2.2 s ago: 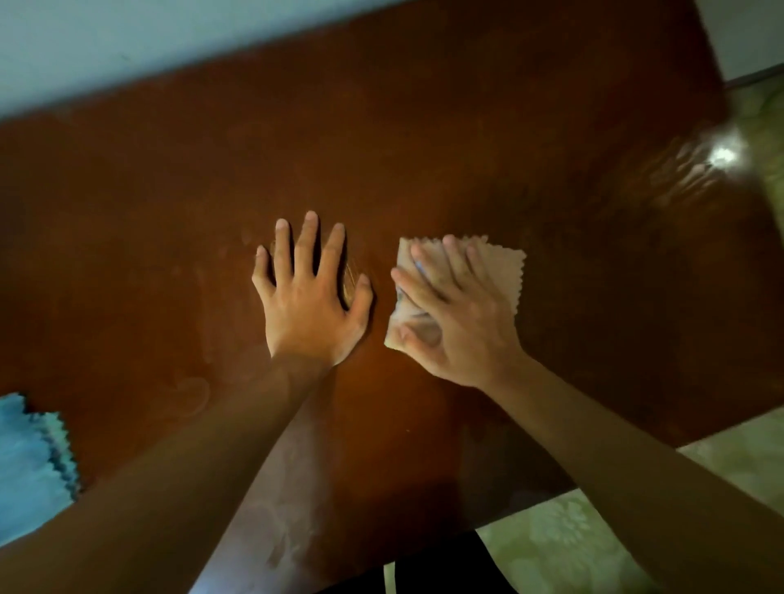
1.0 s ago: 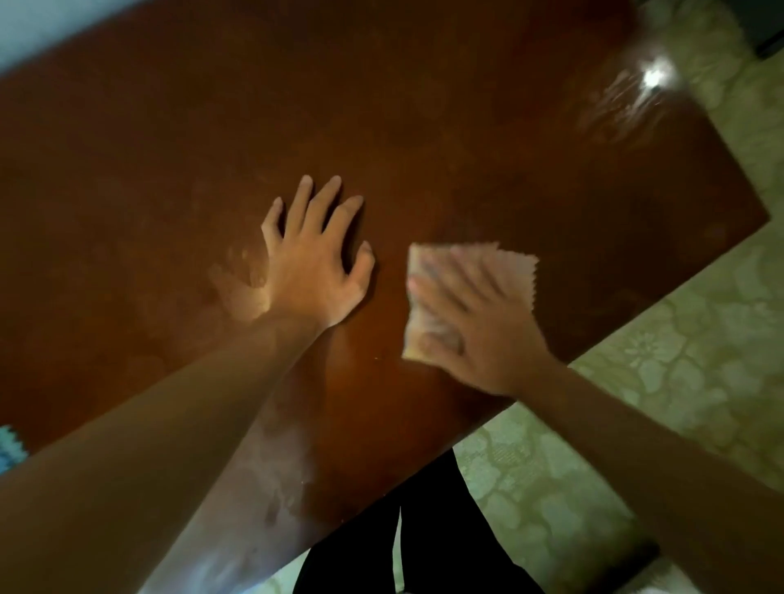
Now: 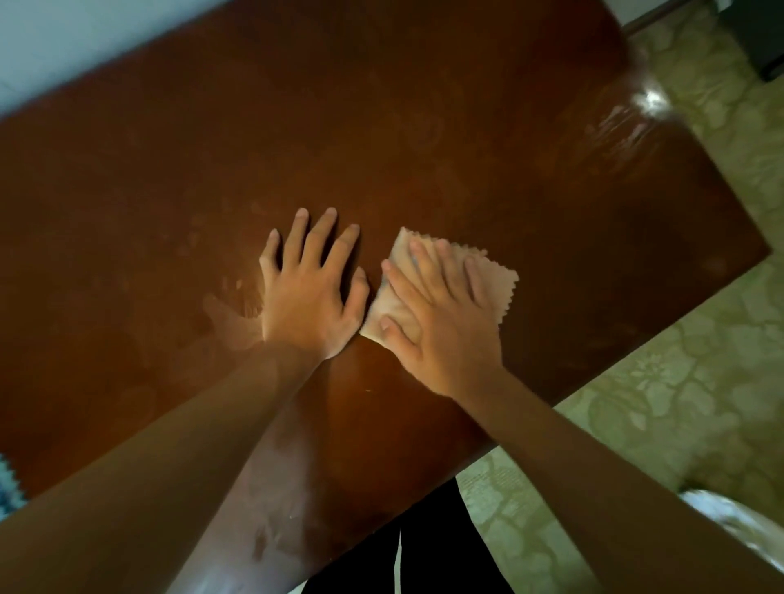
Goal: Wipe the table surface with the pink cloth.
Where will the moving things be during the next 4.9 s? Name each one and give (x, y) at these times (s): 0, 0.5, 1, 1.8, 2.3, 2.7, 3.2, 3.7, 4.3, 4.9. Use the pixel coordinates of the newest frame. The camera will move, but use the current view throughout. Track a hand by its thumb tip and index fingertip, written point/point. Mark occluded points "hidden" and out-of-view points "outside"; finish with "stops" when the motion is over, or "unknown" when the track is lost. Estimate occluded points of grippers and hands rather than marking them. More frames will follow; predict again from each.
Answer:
pink cloth with zigzag edges: (439, 298) (432, 268) (441, 215) (420, 123) (416, 100) (416, 140) (415, 153) (435, 207) (433, 168) (389, 68)
left hand: (358, 268)/(347, 224) (354, 266)/(348, 226) (356, 267)/(347, 226) (343, 242)/(334, 197) (349, 168)/(320, 137) stops
right hand: (388, 314)/(396, 262) (376, 288)/(383, 238) (389, 235)/(399, 182) (381, 154)/(367, 108) (377, 142)/(366, 86) (383, 186)/(364, 133) (388, 201)/(362, 154) (405, 255)/(378, 203) (404, 217)/(381, 162) (357, 110)/(339, 60)

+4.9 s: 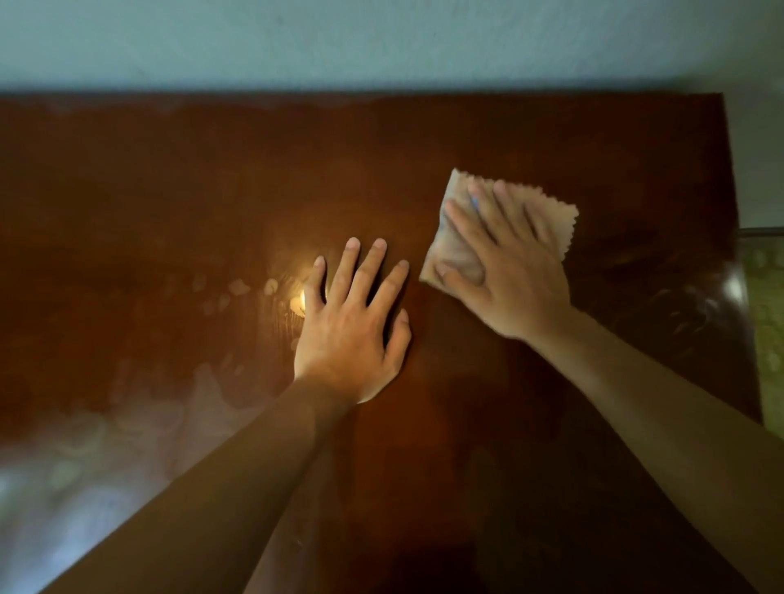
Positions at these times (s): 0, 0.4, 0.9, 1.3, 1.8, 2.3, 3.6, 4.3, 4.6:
pink cloth with zigzag edges: (497, 238) (455, 198) (437, 174) (525, 150) (574, 165) (626, 173) (607, 193) (682, 149) (692, 173)
left hand: (402, 308)/(396, 259) (401, 309)/(396, 259) (399, 312)/(395, 263) (400, 311)/(396, 261) (400, 309)/(395, 261) (446, 277)/(434, 228) (477, 261)/(460, 213) stops
right hand: (444, 260)/(455, 199) (404, 226)/(408, 169) (384, 199)/(395, 142) (467, 153)/(501, 106) (522, 162)/(556, 117) (579, 170)/(606, 132) (553, 189)/(571, 150) (632, 142)/(667, 106) (649, 160)/(687, 131)

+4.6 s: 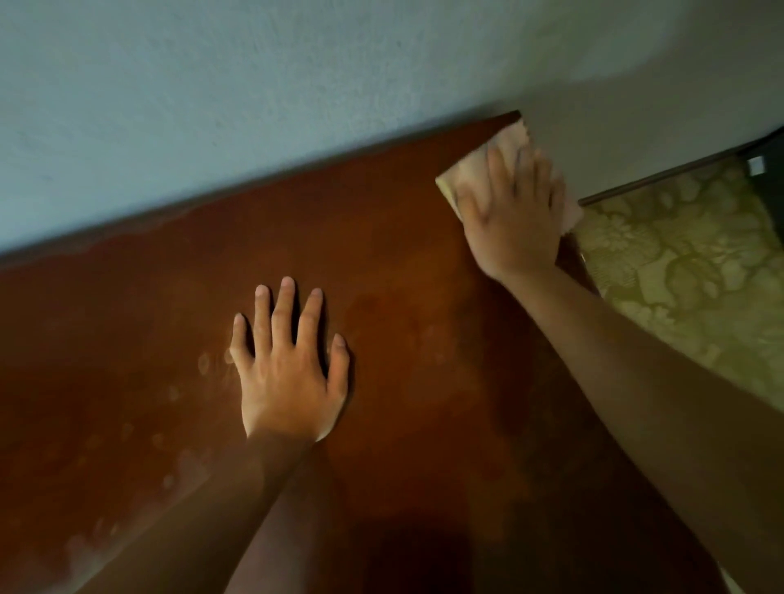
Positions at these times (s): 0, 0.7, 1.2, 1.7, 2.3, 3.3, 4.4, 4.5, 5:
pink cloth with zigzag edges: (511, 189) (449, 274) (433, 309) (431, 339) (440, 340) (458, 418) (473, 457) (489, 450) (497, 466)
left hand: (335, 335)/(307, 291) (336, 335)/(309, 290) (336, 335)/(309, 290) (335, 337)/(310, 290) (335, 336)/(308, 290) (375, 440)/(391, 388) stops
right hand: (467, 190)/(496, 151) (401, 283)/(421, 235) (387, 317)/(407, 270) (382, 353)/(412, 301) (392, 334)/(426, 284) (401, 424)/(433, 365) (424, 451)/(465, 397) (444, 443)/(483, 387) (450, 462)/(487, 407)

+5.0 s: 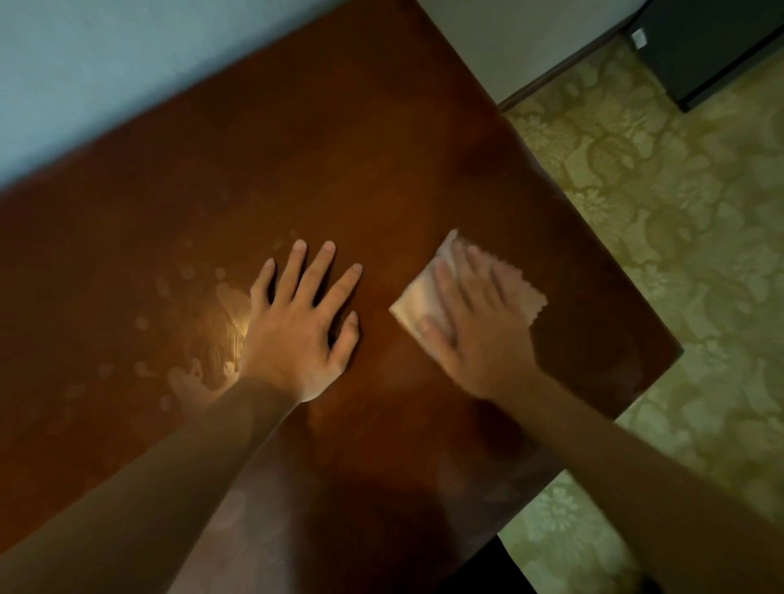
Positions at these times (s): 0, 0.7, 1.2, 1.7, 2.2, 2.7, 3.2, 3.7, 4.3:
pink cloth with zigzag edges: (467, 304) (495, 319) (452, 379) (494, 370) (595, 328) (561, 351) (618, 365) (595, 381) (490, 424)
left hand: (352, 310)/(349, 263) (352, 312)/(350, 263) (383, 333)/(379, 291) (412, 361)/(404, 313) stops
right hand: (425, 313)/(445, 260) (448, 323)/(476, 272) (409, 392)/(426, 331) (452, 386)/(471, 325) (558, 323)/(592, 284) (523, 354)/(544, 305) (588, 356)/(635, 313) (569, 374)/(596, 328) (460, 427)/(480, 363)

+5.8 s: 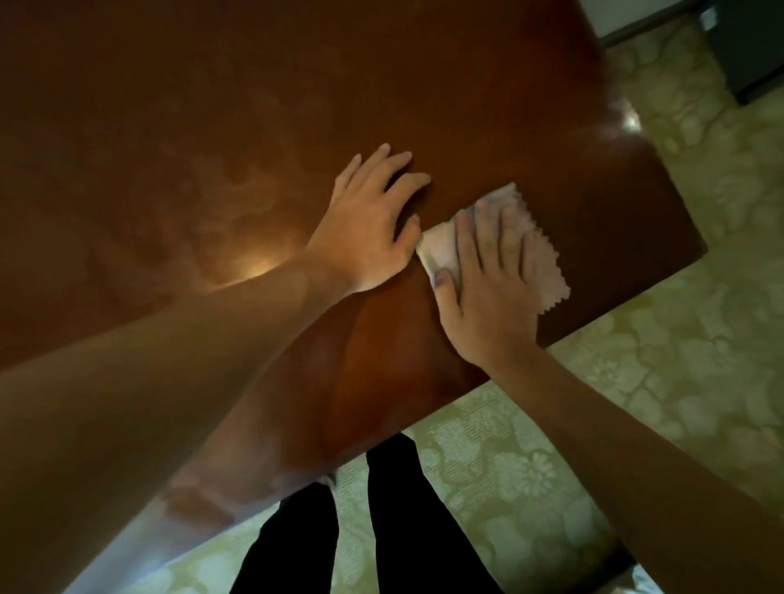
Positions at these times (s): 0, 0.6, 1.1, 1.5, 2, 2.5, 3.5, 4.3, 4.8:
pink cloth with zigzag edges: (494, 260) (187, 423) (164, 353) (367, 210) (270, 188) (146, 468) (111, 408) outside (19, 506)
left hand: (413, 218)/(422, 176) (47, 391)/(57, 344) (37, 371)/(45, 333) (137, 354)/(128, 308) (130, 350)/(120, 310) (8, 386)/outside outside outside outside
right hand: (442, 266)/(469, 211) (137, 455)/(147, 379) (110, 395)/(113, 323) (317, 210)/(350, 156) (222, 208)/(236, 143) (127, 524)/(74, 474) (85, 475)/(36, 415) outside (12, 573)/outside

